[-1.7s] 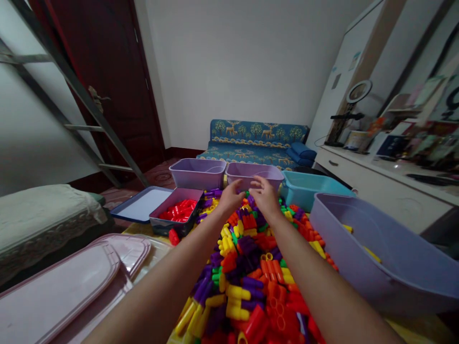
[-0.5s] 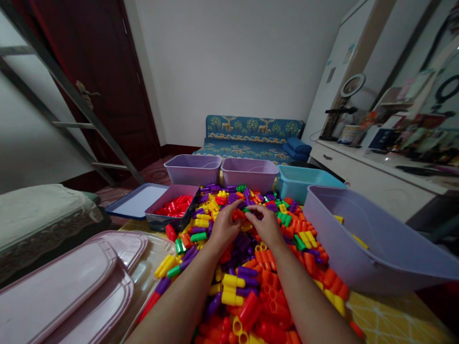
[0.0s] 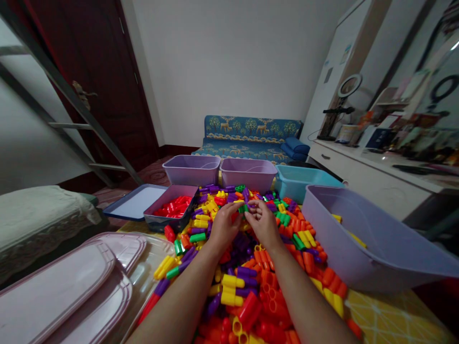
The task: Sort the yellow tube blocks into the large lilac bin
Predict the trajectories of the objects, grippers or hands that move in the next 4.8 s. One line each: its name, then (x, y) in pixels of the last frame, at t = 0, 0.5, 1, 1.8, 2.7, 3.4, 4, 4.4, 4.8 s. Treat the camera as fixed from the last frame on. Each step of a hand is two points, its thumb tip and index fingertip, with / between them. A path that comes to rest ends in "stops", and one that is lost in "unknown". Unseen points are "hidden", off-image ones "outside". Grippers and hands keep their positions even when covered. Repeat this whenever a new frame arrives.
green tube block: (242, 208) (269, 185) (277, 202) hidden hidden hidden hidden hidden hidden
purple tube block: hidden hidden hidden (242, 209) (240, 207) (240, 205) (241, 205) (240, 205) (248, 181)
left hand: (241, 214)/(246, 203) (245, 216)/(246, 208) (240, 218)/(239, 206) (241, 214)/(240, 204) (239, 206)/(237, 201) (243, 211)/(240, 199) (242, 211)/(240, 200) (242, 211)/(240, 200) (236, 200)/(235, 195)
right hand: (247, 212)/(247, 205) (272, 187)/(273, 183) (268, 204)/(271, 194) (244, 217)/(241, 202) (241, 212)/(239, 208) (245, 209)/(246, 207) (245, 211)/(245, 207) (247, 211)/(245, 208) (253, 185)/(254, 181)

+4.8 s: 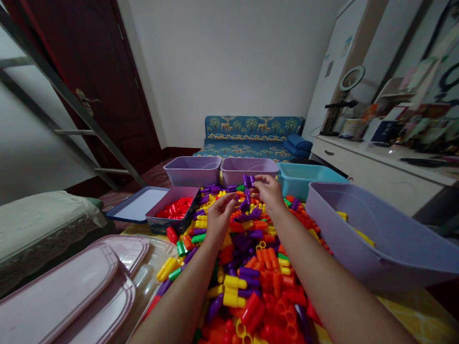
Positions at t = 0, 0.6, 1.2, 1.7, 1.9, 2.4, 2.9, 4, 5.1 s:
orange tube block: hidden hidden (232, 223) (225, 211) (222, 209) (227, 212) (224, 207) (228, 208) (229, 213)
orange tube block: hidden hidden (252, 222) (245, 214) (245, 211) (241, 210) (252, 203) (245, 207) (243, 212)
left hand: (236, 200)/(235, 195) (245, 179)/(241, 173) (240, 224)/(240, 208) (224, 207)/(227, 203) (227, 209)/(225, 201) (229, 207)/(228, 204) (231, 210)/(227, 203) (236, 211)/(235, 209) (237, 215)/(236, 208)
right hand: (253, 185)/(255, 180) (253, 181)/(253, 178) (246, 227)/(243, 216) (241, 216)/(240, 212) (243, 214)/(242, 206) (243, 212)/(240, 209) (254, 207)/(254, 204) (249, 210)/(247, 206) (248, 213)/(242, 207)

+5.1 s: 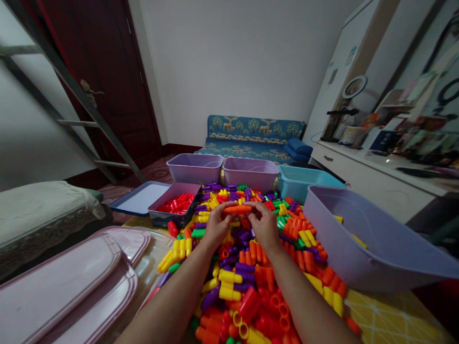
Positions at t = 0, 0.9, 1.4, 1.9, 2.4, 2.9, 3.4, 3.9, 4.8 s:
orange tube block: (245, 209) (243, 213) (237, 211) (259, 202) hidden hidden hidden hidden hidden
left hand: (239, 212)/(237, 206) (241, 212)/(239, 211) (227, 203)/(227, 204) (232, 211)/(232, 195) (233, 214)/(233, 214) (239, 217)/(238, 213) (240, 213)/(238, 200) (234, 217)/(240, 202) (235, 216)/(240, 210)
right hand: (249, 211)/(243, 205) (245, 215)/(239, 208) (239, 214)/(237, 207) (255, 204)/(254, 199) (282, 214)/(284, 213) (260, 208)/(257, 212) (251, 202)/(243, 200) (243, 209)/(241, 200) (242, 216)/(245, 210)

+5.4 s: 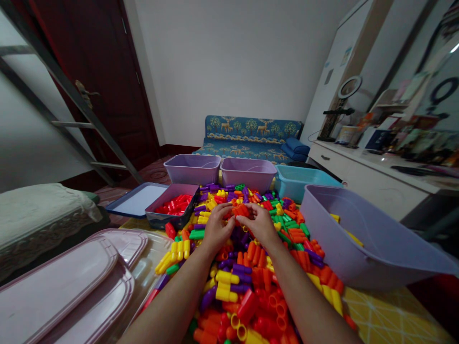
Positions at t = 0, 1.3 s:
right hand: (237, 217)/(240, 208) (247, 209)/(252, 198)

